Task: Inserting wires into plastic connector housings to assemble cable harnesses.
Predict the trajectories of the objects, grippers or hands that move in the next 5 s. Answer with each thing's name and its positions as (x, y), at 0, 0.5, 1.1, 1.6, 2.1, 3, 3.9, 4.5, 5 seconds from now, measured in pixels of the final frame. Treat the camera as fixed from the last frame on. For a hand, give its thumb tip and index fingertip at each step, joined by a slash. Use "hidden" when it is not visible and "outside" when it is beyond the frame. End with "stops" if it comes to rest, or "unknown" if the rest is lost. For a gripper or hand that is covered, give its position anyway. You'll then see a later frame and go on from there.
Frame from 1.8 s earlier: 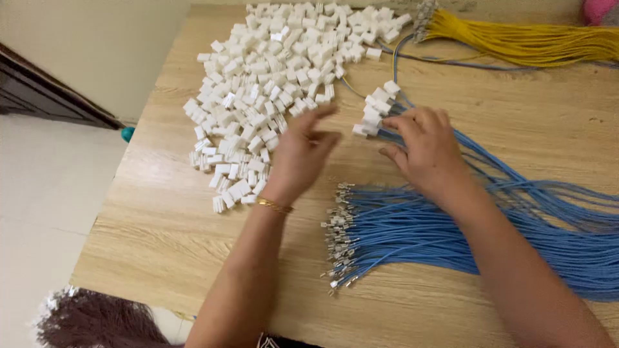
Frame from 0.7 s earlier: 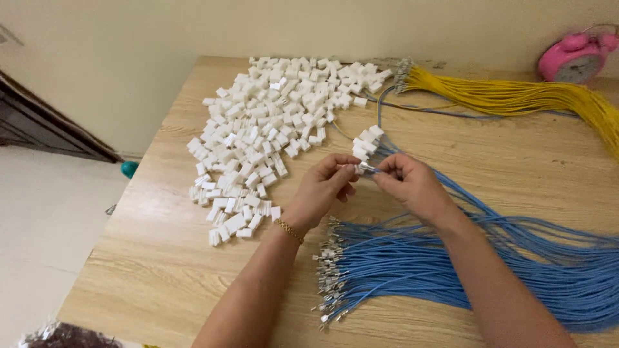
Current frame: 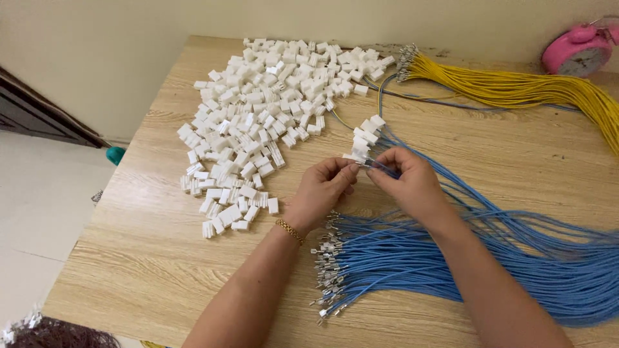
white plastic connector housing: (352, 162) (352, 162) (350, 161) (352, 165) (358, 169) (354, 176) (354, 176) (354, 176) hidden
white plastic connector housing: hidden hidden hidden hidden hidden (283, 154) (339, 159) (340, 155) (345, 162)
blue wire with metal terminal: (401, 177) (406, 171) (406, 170) (404, 174) (398, 178) (389, 180) hidden hidden hidden
blue wire with metal terminal: hidden hidden hidden hidden hidden (413, 167) (401, 177) (407, 173) (396, 176)
left hand: (355, 168)/(359, 169) (349, 165)/(358, 156) (339, 158)/(354, 154) (340, 157)/(354, 157) (350, 162)/(357, 165) (284, 164)/(280, 155) (328, 169)/(329, 163) (344, 162)/(341, 147) (346, 163)/(350, 150)
right hand: (371, 172)/(377, 168) (377, 168)/(380, 167) (381, 167)/(383, 164) (377, 172)/(379, 169) (370, 177)/(376, 175) (387, 161)/(384, 151) (374, 172)/(377, 169) (381, 166)/(381, 164) (370, 175)/(370, 174)

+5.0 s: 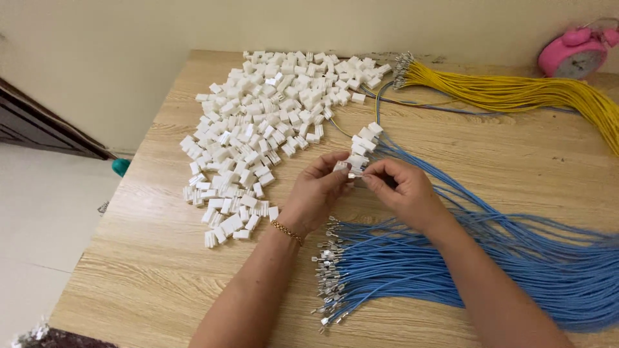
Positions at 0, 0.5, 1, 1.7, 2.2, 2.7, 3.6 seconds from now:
white plastic connector housing: (341, 168) (341, 164) (347, 166) (348, 170) (346, 172) (344, 170) (319, 162)
left hand: (343, 169)/(347, 156) (331, 158)/(340, 159) (341, 161)/(351, 159) (349, 170)/(353, 163) (352, 173)/(354, 168) (345, 172)/(349, 164) (318, 164)/(321, 159)

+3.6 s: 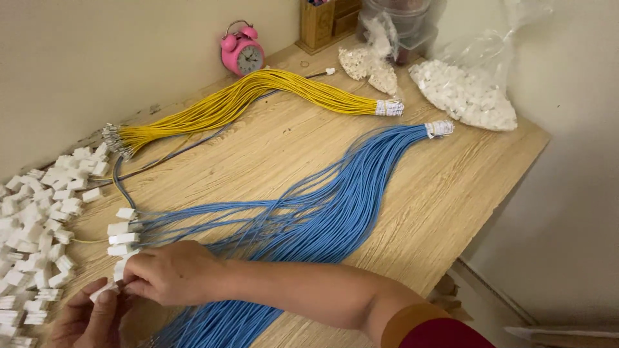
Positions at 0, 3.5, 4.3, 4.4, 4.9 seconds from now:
white plastic connector housing: (104, 292) hidden (142, 244) stops
blue wire with metal terminal: (164, 276) hidden (191, 229) stops
multicolored wire harness with white connector: (189, 148) (208, 142) (151, 201) stops
left hand: (104, 295)/(105, 287) (132, 279)/(121, 273) (73, 240)/(68, 228) (29, 272)/(20, 264) outside
right hand: (126, 292)/(132, 280) (325, 62)/(323, 63) (194, 286)/(191, 274) (185, 304)/(184, 287) (186, 332)/(184, 316)

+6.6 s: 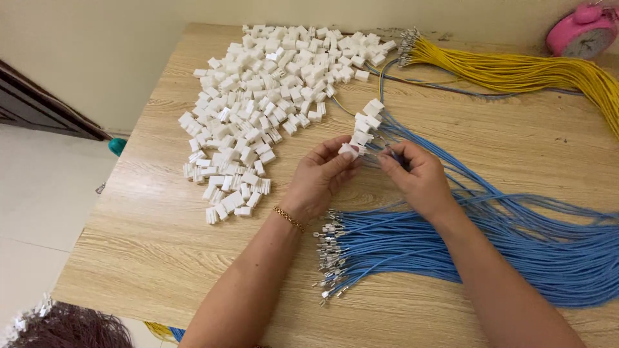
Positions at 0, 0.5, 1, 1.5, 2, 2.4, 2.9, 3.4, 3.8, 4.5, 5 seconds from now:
white plastic connector housing: (348, 151) (354, 151) (355, 151) (363, 158) (360, 158) (368, 156) (357, 164) (357, 164) hidden hidden hidden
white plastic connector housing: hidden hidden hidden hidden hidden hidden hidden hidden (355, 146) (368, 168) (348, 152)
blue wire with metal terminal: (401, 161) (401, 164) (398, 169) (397, 175) (395, 172) (396, 174) (394, 169) (385, 188) hidden hidden hidden
blue wire with metal terminal: hidden hidden hidden hidden hidden hidden hidden (409, 163) (405, 168) (403, 173) (396, 171)
left hand: (347, 154)/(350, 138) (351, 157)/(357, 141) (349, 154)/(354, 140) (358, 160)/(362, 150) (356, 158)/(360, 150) (358, 158)/(360, 150) (351, 141)/(352, 132) (330, 118)/(322, 112) (353, 151)/(353, 144) (362, 170)/(370, 155) (344, 158)/(349, 141)
right hand: (382, 161)/(381, 158) (381, 161)/(387, 167) (377, 168)/(384, 172) (371, 170)/(381, 173) (373, 165)/(381, 170) (374, 169)/(381, 169) (379, 162)/(377, 159) (392, 159)/(392, 153) (383, 164)/(381, 159) (376, 168)/(370, 164) (374, 168)/(375, 166)

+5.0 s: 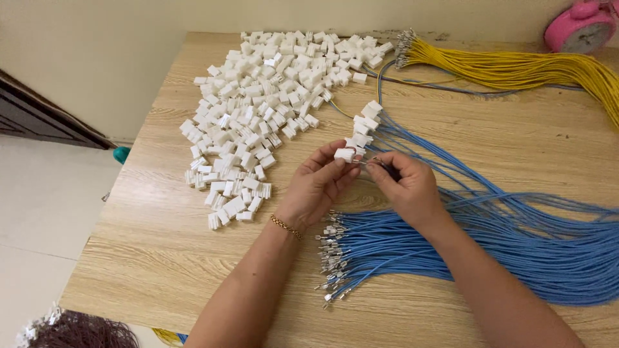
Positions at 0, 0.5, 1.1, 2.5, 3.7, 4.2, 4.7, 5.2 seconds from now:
white plastic connector housing: (344, 155) (348, 158) (356, 165) hidden hidden hidden hidden hidden
white plastic connector housing: hidden hidden hidden (352, 145) (357, 156) (363, 159) (362, 161) (348, 172)
blue wire with metal terminal: hidden hidden hidden (399, 171) (399, 178) (396, 175) (397, 174) (383, 178)
left hand: (340, 161)/(345, 143) (344, 162)/(348, 149) (355, 169)/(358, 158) (346, 146)/(351, 135) (352, 154)/(354, 155) (360, 158)/(360, 159) (365, 162)/(361, 158) (307, 133)/(301, 118)
right hand: (371, 169)/(372, 167) (370, 171)/(376, 172) (366, 176)/(373, 174) (376, 167)/(376, 163) (375, 173)/(381, 170) (374, 173)/(380, 171) (374, 170)/(380, 169) (349, 223)/(358, 204)

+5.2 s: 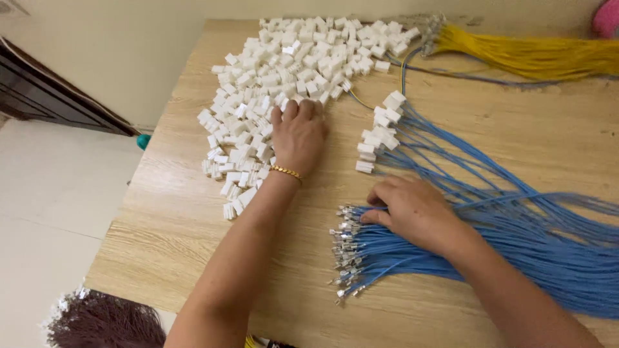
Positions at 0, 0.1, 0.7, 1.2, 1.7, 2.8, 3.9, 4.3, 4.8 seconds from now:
white plastic connector housing: hidden hidden (334, 141) (363, 146) (362, 153) (373, 158) (360, 171) hidden hidden
white plastic connector housing: hidden hidden (320, 119) (320, 119) (320, 119) (320, 119) (350, 145) (363, 156) (366, 157)
blue wire with metal terminal: hidden (384, 207) (415, 164) (415, 166) (416, 163) (409, 172) (399, 184) hidden hidden
left hand: (322, 125)/(316, 109) (325, 128)/(318, 116) (343, 150)/(338, 130) (355, 150)/(360, 133) (360, 158)/(366, 138) (363, 159)/(374, 152) (334, 130)/(332, 119) (368, 166)/(362, 138) (364, 163)/(373, 148)
right hand: (362, 219)/(372, 200) (363, 215)/(373, 200) (394, 166)/(393, 164) (389, 165)/(386, 165) (393, 163)/(391, 159) (387, 171)/(393, 162) (400, 158)/(399, 150) (393, 163)/(391, 156) (394, 166)/(399, 161)

